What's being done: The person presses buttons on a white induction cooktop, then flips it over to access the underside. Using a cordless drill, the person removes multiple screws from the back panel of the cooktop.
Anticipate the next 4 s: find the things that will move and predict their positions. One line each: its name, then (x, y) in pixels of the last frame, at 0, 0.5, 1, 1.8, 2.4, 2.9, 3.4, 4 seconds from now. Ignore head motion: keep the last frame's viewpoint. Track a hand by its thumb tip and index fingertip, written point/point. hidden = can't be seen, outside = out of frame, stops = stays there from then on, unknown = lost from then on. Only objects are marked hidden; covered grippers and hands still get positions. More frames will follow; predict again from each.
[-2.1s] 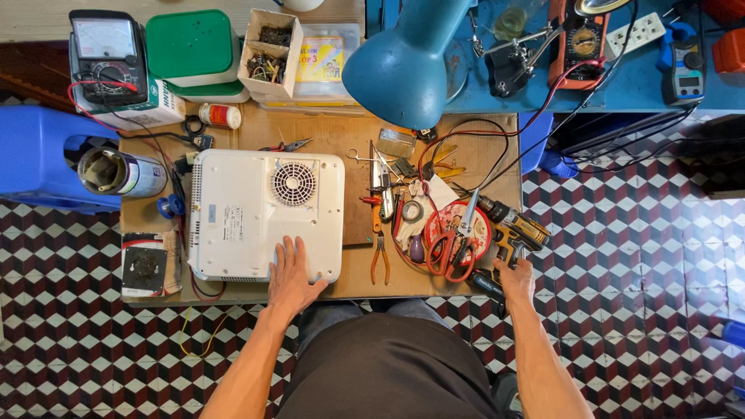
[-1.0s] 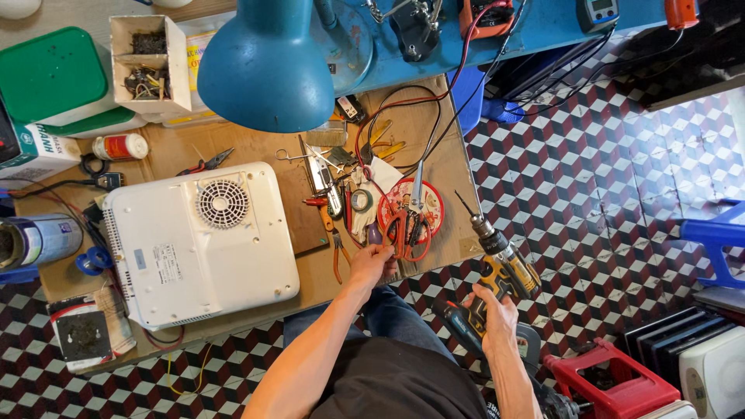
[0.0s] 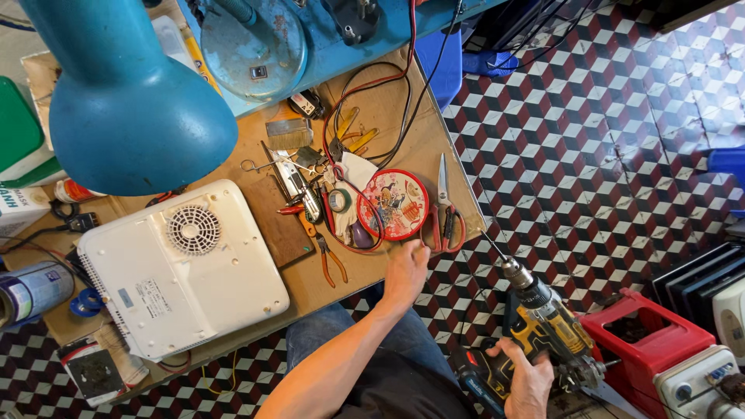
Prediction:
yellow and black cordless drill: (545, 329) (610, 343) (507, 287) (242, 359) (193, 255) (190, 229) (110, 217) (123, 220)
left hand: (426, 247)/(417, 240) (406, 207)/(395, 204) (353, 218)/(352, 207) (175, 259)/(192, 258) (213, 205)/(218, 199) (214, 200)/(219, 195) (167, 289)/(115, 253) (179, 309)/(137, 263)
right hand: (504, 340)/(511, 337) (593, 357)/(582, 300) (476, 301)/(477, 274) (225, 394)/(227, 361) (175, 284)/(200, 261) (175, 259)/(202, 243) (109, 244)/(123, 228) (126, 250)/(143, 243)

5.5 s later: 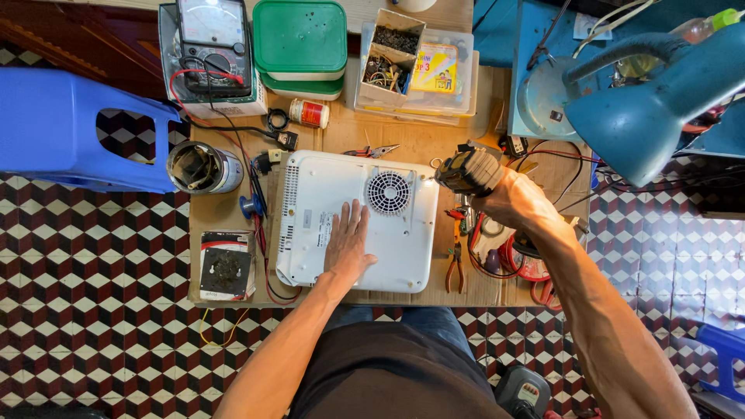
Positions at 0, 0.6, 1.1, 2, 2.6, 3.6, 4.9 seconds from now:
yellow and black cordless drill: (470, 175) (621, 282) (633, 306) (663, 338) (577, 320) (492, 281) (465, 243)
left hand: (375, 261)/(364, 207) (375, 263)/(362, 208) (463, 271)/(446, 230) (547, 244)/(552, 248) (461, 250)/(467, 249) (427, 225)/(439, 221) (370, 272)/(329, 232)
right hand: (474, 197)/(480, 188) (594, 294)/(599, 272) (610, 311)/(607, 302) (636, 354)/(631, 340) (563, 345)/(555, 325) (482, 300)/(488, 285) (468, 264)/(469, 248)

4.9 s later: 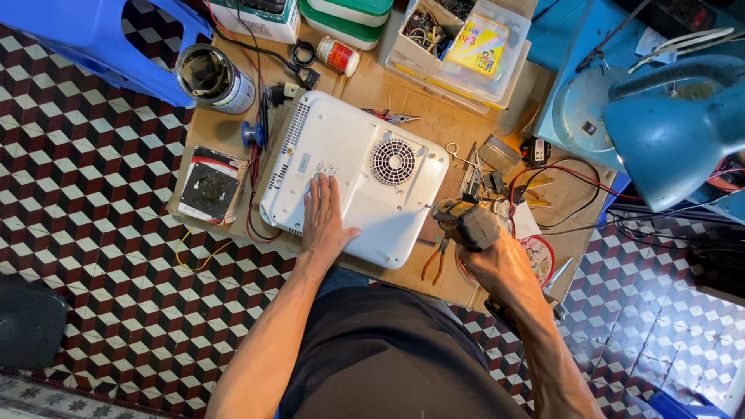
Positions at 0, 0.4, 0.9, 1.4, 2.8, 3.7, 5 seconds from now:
yellow and black cordless drill: (469, 226) (465, 228) (462, 225) (469, 216) (621, 352) (577, 325) (428, 301)
left hand: (360, 233)/(330, 178) (361, 233)/(330, 178) (361, 233)/(328, 178) (359, 233)/(327, 178) (519, 261)/(516, 263) (459, 234)/(471, 240) (288, 183)/(276, 143)
right hand: (465, 247)/(471, 233) (467, 248)/(475, 226) (465, 250)/(467, 225) (463, 242)/(476, 225) (595, 357)/(597, 344) (544, 337)/(554, 310) (396, 305)/(413, 297)

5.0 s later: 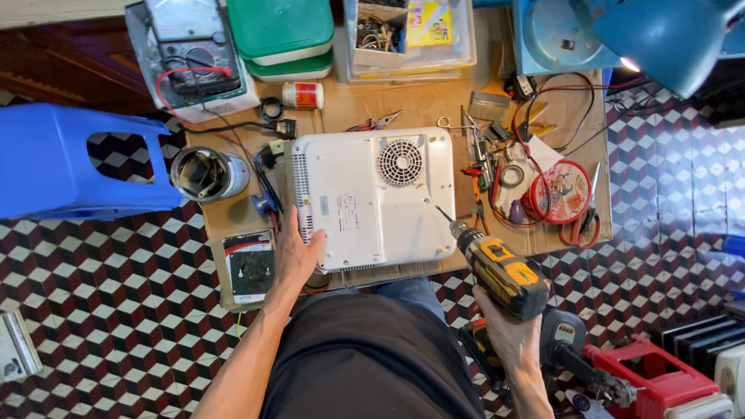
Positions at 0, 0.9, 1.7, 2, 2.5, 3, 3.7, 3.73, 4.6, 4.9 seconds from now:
yellow and black cordless drill: (503, 277) (482, 242) (470, 210) (465, 214) (539, 222) (634, 258) (656, 259) (659, 263) (592, 314) (545, 313)
left hand: (322, 234)/(293, 205) (332, 239)/(297, 208) (332, 242)/(296, 207) (331, 241)/(295, 206) (329, 237)/(296, 203) (374, 256)/(368, 215) (448, 248)/(431, 224) (459, 248)/(444, 227) (464, 245)/(473, 244) (424, 242)/(436, 241)
right hand: (477, 294)/(487, 280) (467, 263)/(473, 261) (469, 231)/(474, 216) (469, 235)/(473, 205) (523, 247)/(535, 224) (599, 258)/(602, 252) (629, 266)/(631, 257) (632, 270)/(633, 261) (571, 336)/(569, 306) (532, 336)/(530, 299)

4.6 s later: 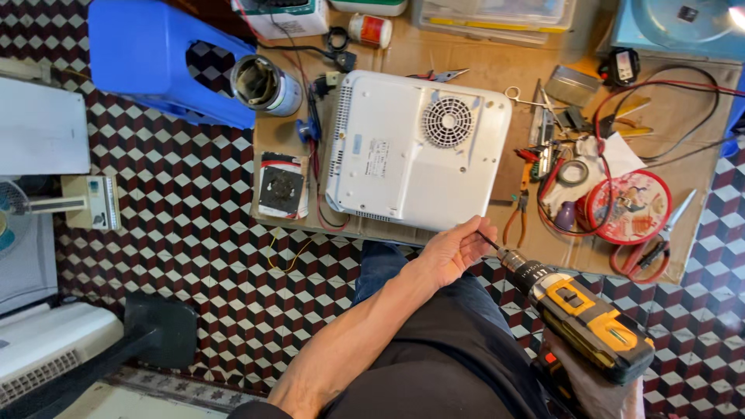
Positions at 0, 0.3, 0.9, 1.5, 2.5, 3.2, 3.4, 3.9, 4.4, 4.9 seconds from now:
yellow and black cordless drill: (582, 326) (527, 307) (407, 289) (347, 281) (346, 230) (355, 229) (359, 228) (348, 224) (344, 222) (395, 238)
left hand: (472, 219)/(483, 222) (430, 204)/(444, 208) (373, 210)/(387, 210) (357, 212)/(368, 211) (332, 205)/(339, 201) stops
right hand: (549, 341)/(560, 311) (506, 326)/(516, 288) (413, 312)/(422, 248) (352, 307)/(365, 247) (337, 251)/(340, 232) (341, 246)/(363, 241) (344, 245)/(364, 244) (334, 241)/(362, 216) (347, 251)/(343, 195) (376, 262)/(401, 248)

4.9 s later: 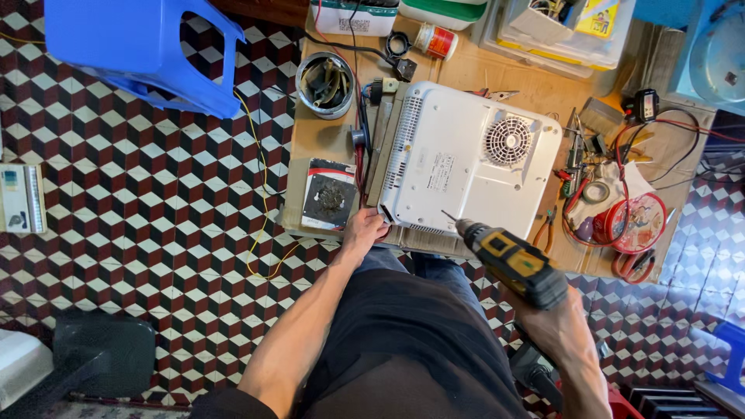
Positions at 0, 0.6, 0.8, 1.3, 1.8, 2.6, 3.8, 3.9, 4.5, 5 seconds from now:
yellow and black cordless drill: (516, 265) (691, 305) (729, 287) (662, 227) (616, 211) (600, 217) (594, 204) (595, 205) (608, 210) (656, 234)
left hand: (383, 214)/(383, 211) (365, 211)/(367, 208) (362, 193)/(358, 189) (505, 224)/(492, 193) (503, 240)/(493, 193) (495, 242)/(489, 196) (492, 243)/(487, 201) (492, 241)/(487, 200) (521, 201)/(519, 179) (510, 188)/(519, 193)
right hand: (503, 289)/(515, 274) (641, 300)/(654, 293) (679, 282)/(687, 277) (648, 248)/(656, 225) (615, 233)/(611, 219) (604, 239)/(603, 217) (586, 227)/(599, 174) (587, 226)/(597, 175) (592, 229)/(595, 211) (638, 260)/(635, 222)

